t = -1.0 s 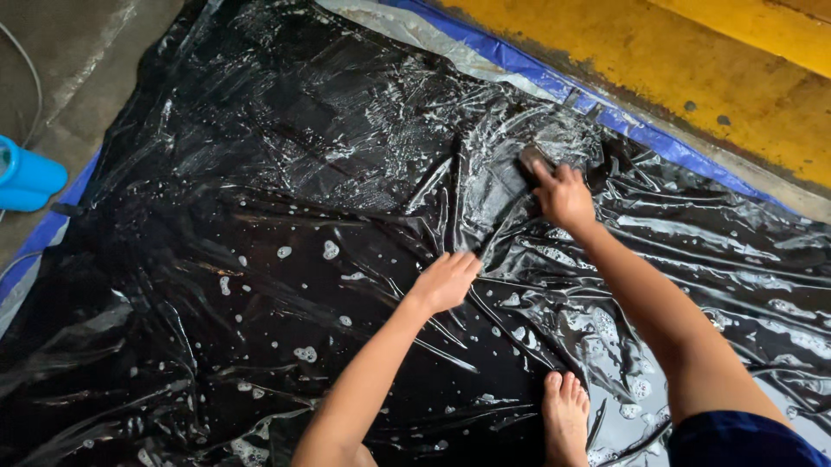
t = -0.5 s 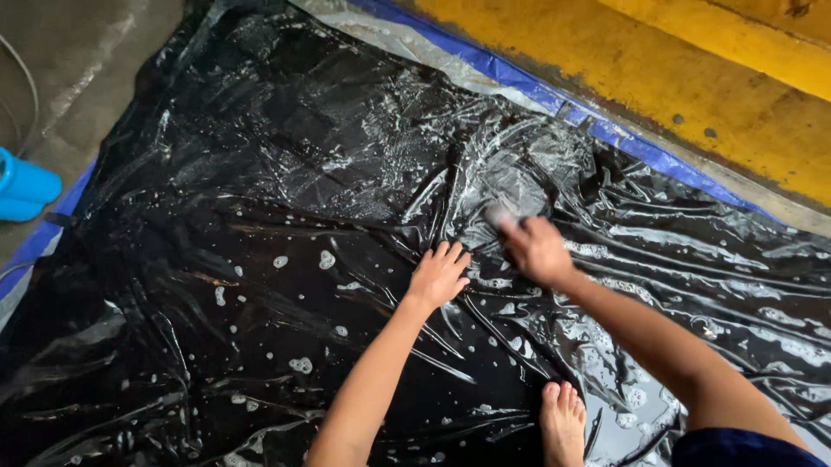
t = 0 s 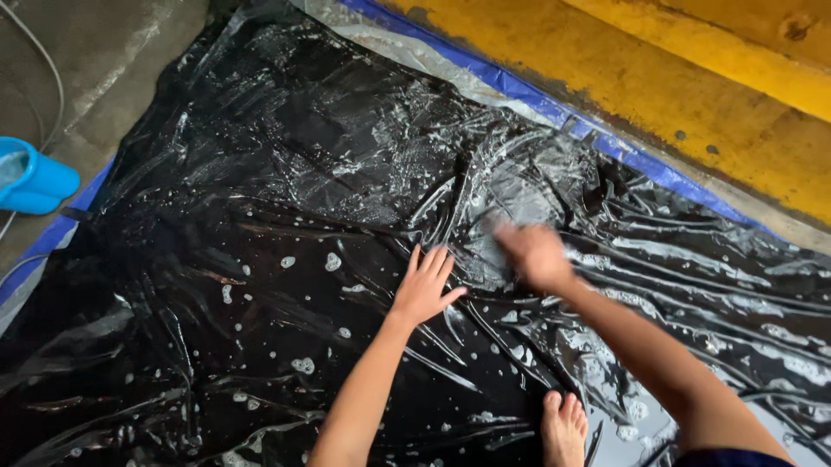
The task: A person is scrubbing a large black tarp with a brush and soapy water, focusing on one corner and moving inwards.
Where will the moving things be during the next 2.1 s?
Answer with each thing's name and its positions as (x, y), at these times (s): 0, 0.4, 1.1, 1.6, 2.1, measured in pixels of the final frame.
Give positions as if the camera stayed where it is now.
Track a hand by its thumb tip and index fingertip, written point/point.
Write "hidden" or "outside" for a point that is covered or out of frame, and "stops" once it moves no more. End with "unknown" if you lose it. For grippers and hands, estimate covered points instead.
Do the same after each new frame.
small dark scrub brush: (497, 228) (463, 201) (454, 183) (404, 286) (388, 269)
left hand: (470, 297)/(455, 264) (435, 293)/(430, 275) (414, 296)/(415, 294) (402, 325)/(409, 319) (387, 329)/(389, 325)
right hand: (510, 247)/(501, 222) (465, 229)/(454, 201) (461, 210)/(453, 181) (426, 298)/(401, 288) (408, 266)/(385, 248)

